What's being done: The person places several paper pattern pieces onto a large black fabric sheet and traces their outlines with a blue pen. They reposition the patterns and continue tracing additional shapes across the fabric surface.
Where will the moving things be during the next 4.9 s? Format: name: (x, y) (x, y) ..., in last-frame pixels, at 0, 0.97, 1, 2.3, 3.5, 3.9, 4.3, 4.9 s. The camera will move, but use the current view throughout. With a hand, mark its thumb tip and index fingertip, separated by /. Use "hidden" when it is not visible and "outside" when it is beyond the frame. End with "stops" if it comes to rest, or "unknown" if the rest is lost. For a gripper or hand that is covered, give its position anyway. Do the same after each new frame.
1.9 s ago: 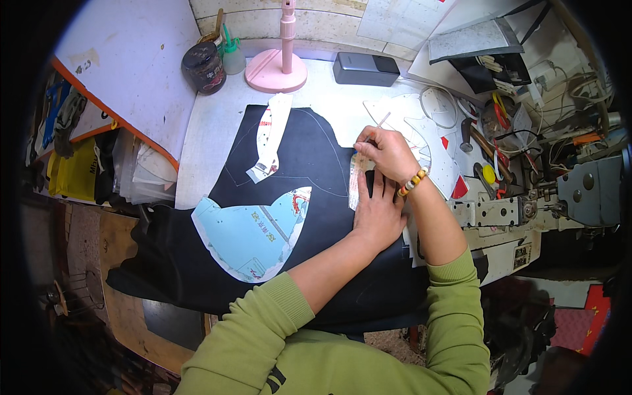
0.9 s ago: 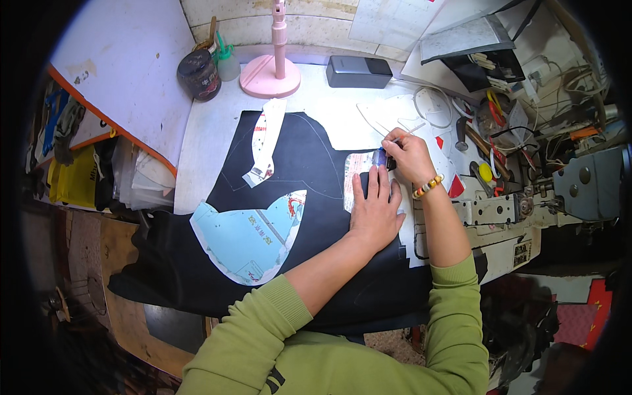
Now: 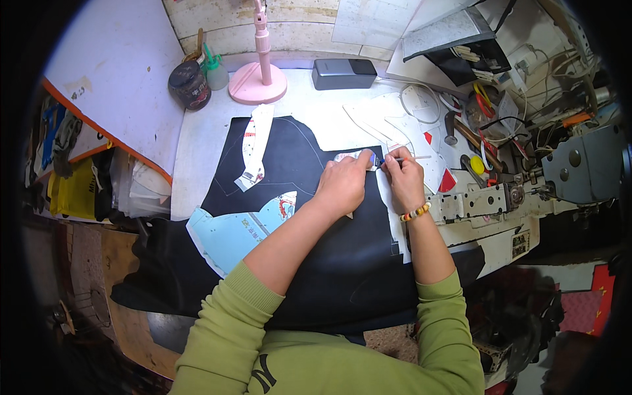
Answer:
thin blue-tipped pen: (407, 160) (367, 201) (367, 201) (383, 175) (382, 174) (381, 172) (383, 167) (417, 160)
L-shaped printed paper pattern with dark blue patch: (348, 159) (353, 157) (353, 158) (345, 193) (346, 192) (346, 192) (347, 193) (354, 158)
left hand: (355, 174)/(367, 157) (344, 187)/(374, 156) (344, 188)/(375, 157) (340, 196)/(373, 147) (342, 201)/(370, 145) (342, 201)/(369, 146) (342, 202)/(369, 145) (344, 200)/(364, 169)
right hand: (387, 156)/(387, 160) (344, 206)/(345, 204) (344, 207)/(345, 205) (359, 174)/(359, 172) (360, 174)/(359, 170) (360, 173)/(358, 170) (359, 169)/(358, 165) (402, 158)/(399, 160)

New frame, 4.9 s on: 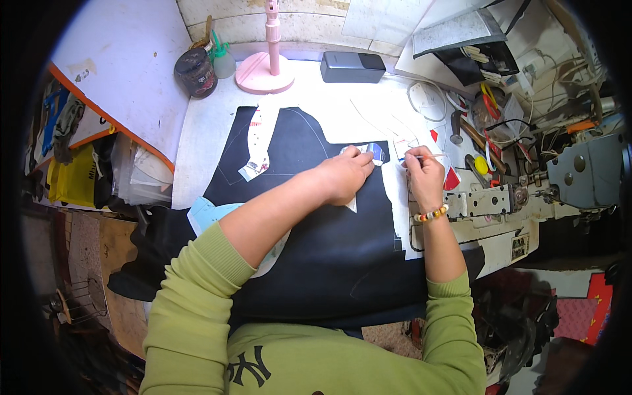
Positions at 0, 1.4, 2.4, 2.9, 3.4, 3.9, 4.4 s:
thin blue-tipped pen: (423, 157) (410, 157) (403, 144) (394, 135) (386, 136) (378, 136) (374, 142)
L-shaped printed paper pattern with dark blue patch: (359, 152) hidden (349, 157) (349, 158) stops
right hand: (408, 154)/(404, 156) (389, 154)/(388, 159) (379, 145)/(377, 147) (371, 142)/(371, 146) (363, 145)/(364, 148) (356, 145)/(357, 148) (348, 153)/(350, 155)

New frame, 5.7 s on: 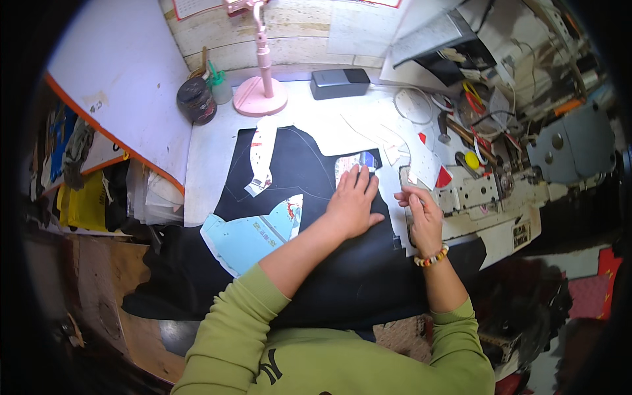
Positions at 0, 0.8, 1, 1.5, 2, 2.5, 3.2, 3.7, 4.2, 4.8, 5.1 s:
thin blue-tipped pen: (411, 196) (396, 279) (397, 278) (383, 287) (403, 266) (391, 271) (391, 270) (411, 262) (420, 257) (362, 264) (329, 248)
L-shaped printed paper pattern with dark blue patch: (347, 165) (347, 179) (331, 172) (353, 273) (377, 270) (368, 265) (369, 269) (383, 265) (394, 259) (337, 265) (270, 234)
large light blue paper pattern: (252, 235) (252, 235) (252, 235) (252, 235) (252, 235) (252, 235) (252, 235) (261, 251) (306, 288) (252, 268) (252, 268)
curved white paper pattern with red print: (261, 155) (261, 155) (261, 155) (261, 155) (261, 155) (261, 151) (253, 132) (248, 142) stops
left hand: (380, 216)/(373, 176) (347, 172)/(340, 155) (319, 153)/(308, 133) (351, 281)/(350, 271) (342, 285)/(339, 267) (269, 172)/(245, 147) (255, 138)/(240, 118) (254, 236)/(243, 217) (291, 255)/(291, 245) (306, 274)/(302, 240) (256, 247)/(255, 227)
right hand: (409, 196)/(401, 189) (384, 274)/(390, 260) (384, 274)/(390, 260) (362, 272)/(375, 251) (381, 254)/(385, 241) (374, 253)/(377, 243) (376, 257)/(379, 246) (390, 249)/(395, 237) (402, 243)/(404, 232) (340, 246)/(342, 233) (315, 240)/(320, 220)

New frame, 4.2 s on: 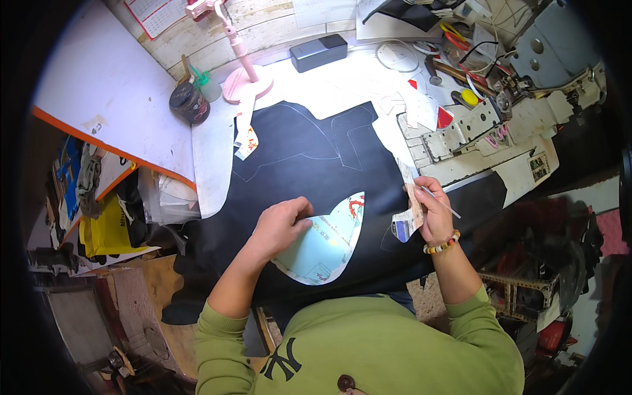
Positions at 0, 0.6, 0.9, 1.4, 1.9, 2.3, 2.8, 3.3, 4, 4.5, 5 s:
thin blue-tipped pen: (437, 200) (379, 216) (340, 203) (385, 181) (443, 206) (402, 206) (402, 185) (437, 179) (418, 208) (411, 215) (401, 209)
L-shaped printed paper pattern with dark blue patch: (412, 207) (353, 221) (282, 205) (277, 209) stops
large light blue paper pattern: (321, 244) (261, 229) stops
curved white paper pattern with red print: (244, 126) (244, 126) (244, 126) (244, 124) (269, 100) (373, 171) (382, 168) (420, 149) stops
plain white tapered paper pattern strip: hidden hidden hidden hidden (260, 91) (347, 156) (327, 171) (377, 166) stops
left hand: (308, 223)/(306, 213) (324, 237)/(314, 204) (272, 222)/(267, 203) (254, 150)/(234, 137) (263, 108)/(255, 92) (360, 161)/(356, 161) (331, 177)/(325, 167) (382, 170)/(378, 160) (377, 170)/(373, 154) (378, 184)/(374, 154) (383, 184)/(376, 154)
right hand: (416, 190)/(416, 179) (353, 202)/(351, 189) (324, 199)/(325, 177) (365, 175)/(363, 167) (425, 186)/(421, 182) (378, 200)/(386, 188) (392, 186)/(395, 177) (426, 165)/(434, 152) (409, 198)/(409, 192) (399, 213)/(399, 198) (396, 206)/(394, 193)

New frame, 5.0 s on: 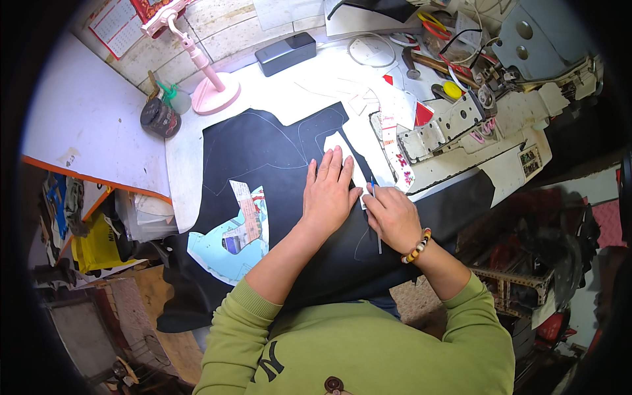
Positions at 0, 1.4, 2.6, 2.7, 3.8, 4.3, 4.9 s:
thin blue-tipped pen: (376, 215) (378, 218) (378, 218) (378, 218) (389, 219) (409, 210) (393, 211)
left hand: (358, 189)/(349, 157) (346, 176)/(335, 151) (346, 173)/(341, 153) (346, 173)/(341, 153) unknown
right hand: (371, 213)/(368, 199) (374, 208)/(369, 200) (375, 207)/(369, 199) (375, 207)/(369, 199) (382, 209)/(380, 203) (395, 198)/(394, 191) (381, 204)/(379, 196)

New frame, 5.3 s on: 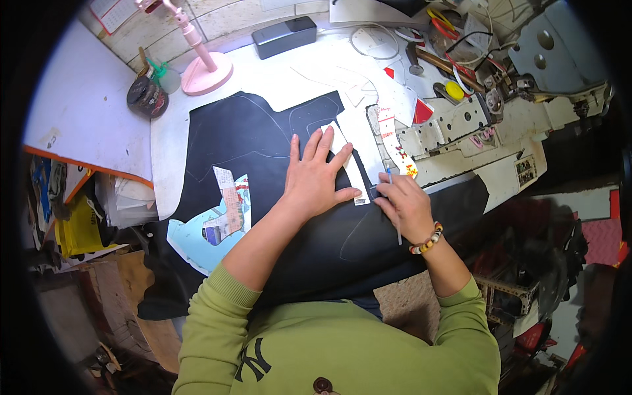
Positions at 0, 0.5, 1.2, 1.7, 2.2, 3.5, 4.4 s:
thin blue-tipped pen: (395, 207) (397, 219) (376, 216) (377, 217) (377, 217) (395, 224) (374, 219)
plain white tapered paper pattern strip: (351, 164) (347, 165) (341, 154) (344, 155) (344, 155) (349, 160) (349, 160)
right hand: (379, 200)/(381, 188) (384, 206)/(388, 202) (371, 209)/(366, 196) (371, 208)/(369, 201) (371, 207)/(370, 200) (386, 212)/(381, 202) (369, 211)/(367, 201)

